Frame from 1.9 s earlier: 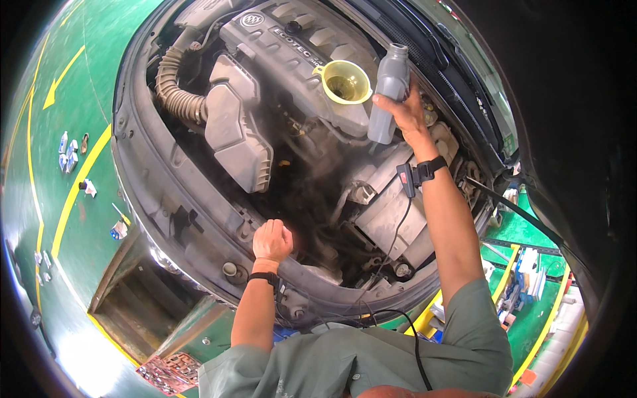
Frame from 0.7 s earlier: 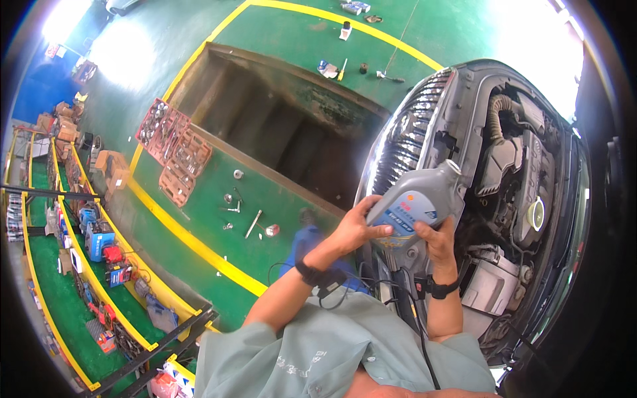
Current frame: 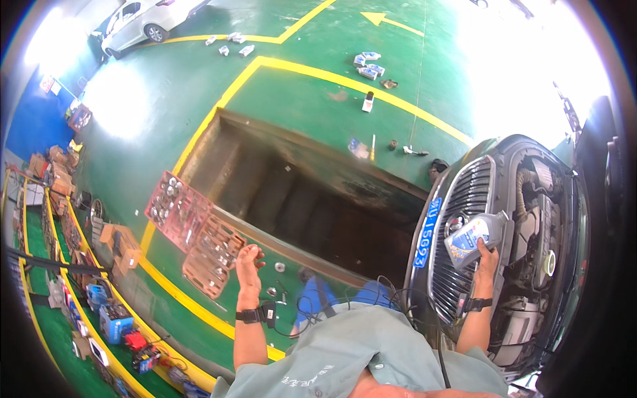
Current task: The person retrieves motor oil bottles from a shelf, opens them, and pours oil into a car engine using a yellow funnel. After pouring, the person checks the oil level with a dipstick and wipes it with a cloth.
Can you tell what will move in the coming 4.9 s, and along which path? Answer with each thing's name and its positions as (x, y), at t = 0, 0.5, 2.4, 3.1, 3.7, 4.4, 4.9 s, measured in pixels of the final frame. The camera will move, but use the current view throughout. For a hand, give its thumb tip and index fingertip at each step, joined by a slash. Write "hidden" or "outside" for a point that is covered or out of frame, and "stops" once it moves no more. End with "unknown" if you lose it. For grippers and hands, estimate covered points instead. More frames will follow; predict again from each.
grey oil bottle without cap: (474, 238) (437, 163) (262, 19) hidden hidden hidden hidden
grey oil bottle with blue label: (359, 61) (359, 61) (359, 61) (359, 61) (354, 66) (339, 65) (359, 52)
grey oil bottle with blue label: (367, 74) (367, 74) (367, 74) (367, 74) (362, 80) (359, 73) (358, 63)
left hand: (254, 247)/(256, 245) (224, 171)/(225, 172) (245, 39)/(243, 41) (335, 23)/(338, 24) (348, 65)/(357, 69) (334, 64)/(339, 70) (355, 51)/(356, 54)
right hand: (482, 240)/(485, 236) (435, 150)/(437, 154) (371, 39)/(370, 41) (356, 54)/(355, 55) (359, 80)/(357, 92) (355, 75)/(355, 82) (354, 67)/(354, 72)

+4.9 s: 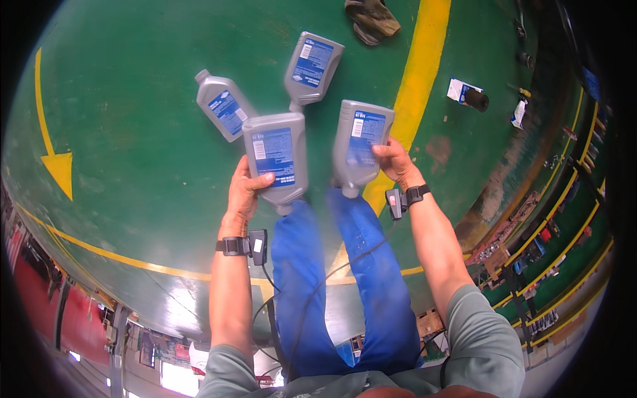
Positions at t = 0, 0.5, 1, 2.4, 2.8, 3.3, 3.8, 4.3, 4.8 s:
grey oil bottle with blue label: (226, 105) (226, 105) (225, 108) (254, 100) (308, 310) (550, 330) (590, 276) (601, 241) (596, 213)
grey oil bottle with blue label: (276, 159) (307, 160) (350, 110) hidden hidden hidden hidden hidden hidden
grey oil bottle with blue label: (313, 69) (313, 69) (313, 69) hidden (488, 301) (570, 327) (589, 290) (599, 253) (595, 218)
grey oil bottle with blue label: (361, 144) (346, 166) (389, 109) (376, 98) (499, 334) (546, 359) (576, 319) (591, 275) (590, 230)
left hand: (276, 173)/(266, 156) (314, 189)/(305, 162) (234, 112)/(221, 110) (239, 99)/(252, 97) (399, 295)/(392, 247) unknown
right hand: (374, 148)/(362, 133) (378, 173)/(340, 147) (406, 122)/(378, 103) (400, 116)/(365, 89) (513, 352)/(517, 320) (542, 369)/(553, 349) (571, 328)/(579, 307) (588, 280)/(591, 264) (589, 236)/(590, 225)

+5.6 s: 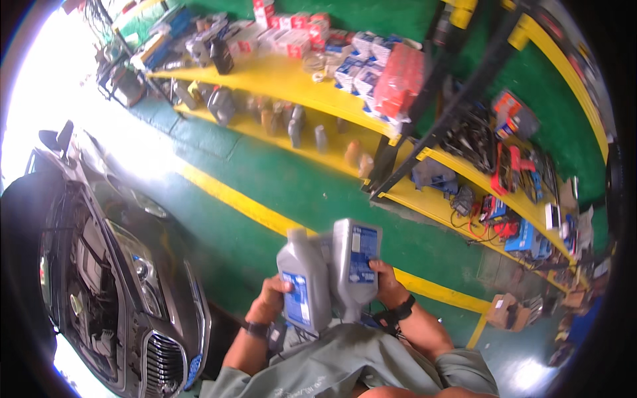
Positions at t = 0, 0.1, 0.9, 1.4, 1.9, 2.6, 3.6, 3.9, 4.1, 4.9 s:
grey oil bottle with blue label: (303, 283) (284, 244) (262, 67) (261, 64) (230, 75) (275, 158) (302, 138) (306, 141) stops
grey oil bottle with blue label: (341, 274) (337, 253) (307, 127) (297, 85) (301, 70) stops
grey oil bottle with blue label: (322, 254) (306, 222) hidden hidden (270, 71) stops
grey oil bottle with blue label: (358, 265) (340, 234) (303, 73) (308, 84) (315, 96) (340, 156) (359, 145) (366, 152) hidden hidden
left hand: (287, 291)/(305, 274) (270, 252)/(291, 244) (258, 74)/(270, 79) (267, 70)/(270, 68) (226, 89)/(235, 90) (285, 181)/(278, 177) (314, 153)/(305, 147) (318, 157)/(306, 150) (319, 158)/(306, 157) (297, 173)/(292, 173)
right hand: (369, 265)/(352, 256) (353, 230)/(338, 222) (308, 65)/(301, 68) (310, 70)/(313, 72) (324, 88)/(321, 96) (333, 147)/(340, 144) (362, 144)/(373, 137) (369, 154)/(371, 139) (371, 161)/(372, 146) (360, 152)/(358, 139)

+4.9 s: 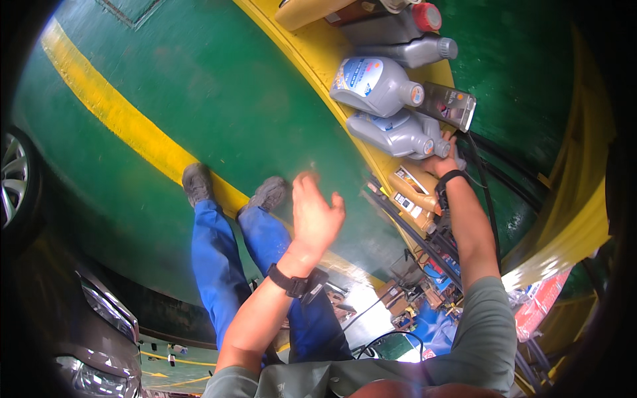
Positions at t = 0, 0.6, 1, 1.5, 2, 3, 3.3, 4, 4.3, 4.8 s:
grey oil bottle with blue label: hidden (413, 166) (424, 174) stops
left hand: (331, 194)/(314, 176) (275, 228)/(254, 209) (229, 279)/(207, 254) (195, 372)/(150, 337) unknown
right hand: (422, 164)/(431, 137) (411, 185)/(426, 159) (500, 271)/(519, 259) (580, 200)/(577, 198) unknown

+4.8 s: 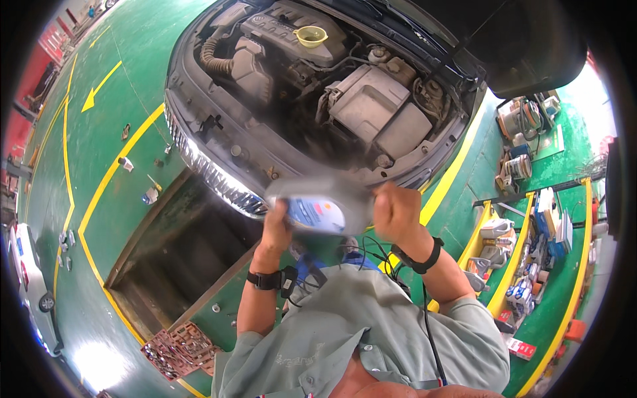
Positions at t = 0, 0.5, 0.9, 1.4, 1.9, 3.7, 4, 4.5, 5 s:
grey oil bottle with blue label: (318, 206) (308, 204) (301, 199) (312, 191) (306, 195) (386, 235) (443, 284) (478, 310) (481, 328)
small grey bottle cap: hidden (340, 195) (331, 185) (326, 182) (312, 194) hidden (471, 303) (449, 366) (422, 382)
left hand: (284, 204)/(295, 192) (283, 186)/(302, 196) (279, 185)/(297, 195) (301, 194)/(299, 188) (326, 200)/(312, 176) (385, 222)/(388, 210) (448, 272)/(452, 265) (481, 310)/(485, 306) (482, 331)/(487, 326)
right hand: (371, 195)/(379, 199) (339, 195)/(340, 181) (324, 189)/(326, 178) (322, 185)/(323, 174) (311, 202)/(310, 184) (434, 223)/(426, 219) (470, 302)/(472, 300) (451, 363)/(447, 367) (423, 378)/(423, 382)

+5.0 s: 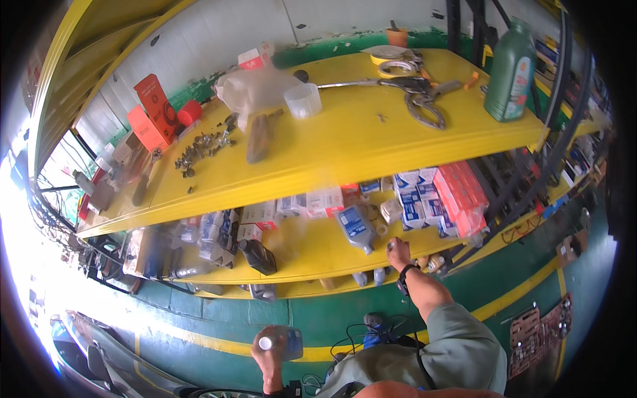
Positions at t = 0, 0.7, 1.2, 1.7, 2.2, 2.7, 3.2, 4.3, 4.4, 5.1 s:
grey oil bottle with blue label: (282, 343) (272, 325) (268, 335) (267, 331) (266, 330) (269, 325) (269, 309) (251, 339) (252, 339) (256, 342)
thin metal tool: hidden hidden hidden hidden (333, 122) (333, 127) (274, 304) (247, 343) (250, 343) (267, 339)
red and black utility knife: (259, 137) (259, 137) (271, 131) (260, 137) (260, 137) (260, 137) (260, 137) hidden hidden hidden
left hand: (282, 336)/(274, 329) (280, 319)/(271, 311) (273, 328)/(264, 319) (275, 327)/(267, 319) (277, 325)/(267, 317) (278, 322)/(270, 314) (281, 316)/(267, 302) (260, 338)/(247, 330) (258, 337)/(247, 329) (265, 341)/(253, 335)
right hand: (387, 248)/(391, 242) (334, 216)/(340, 211) (285, 116)/(300, 112) (299, 113)/(306, 101) (309, 105)/(311, 99) (308, 110)/(325, 110) (260, 295)/(253, 287) (239, 350)/(231, 351) (239, 345)/(234, 346) (254, 341)/(271, 344)

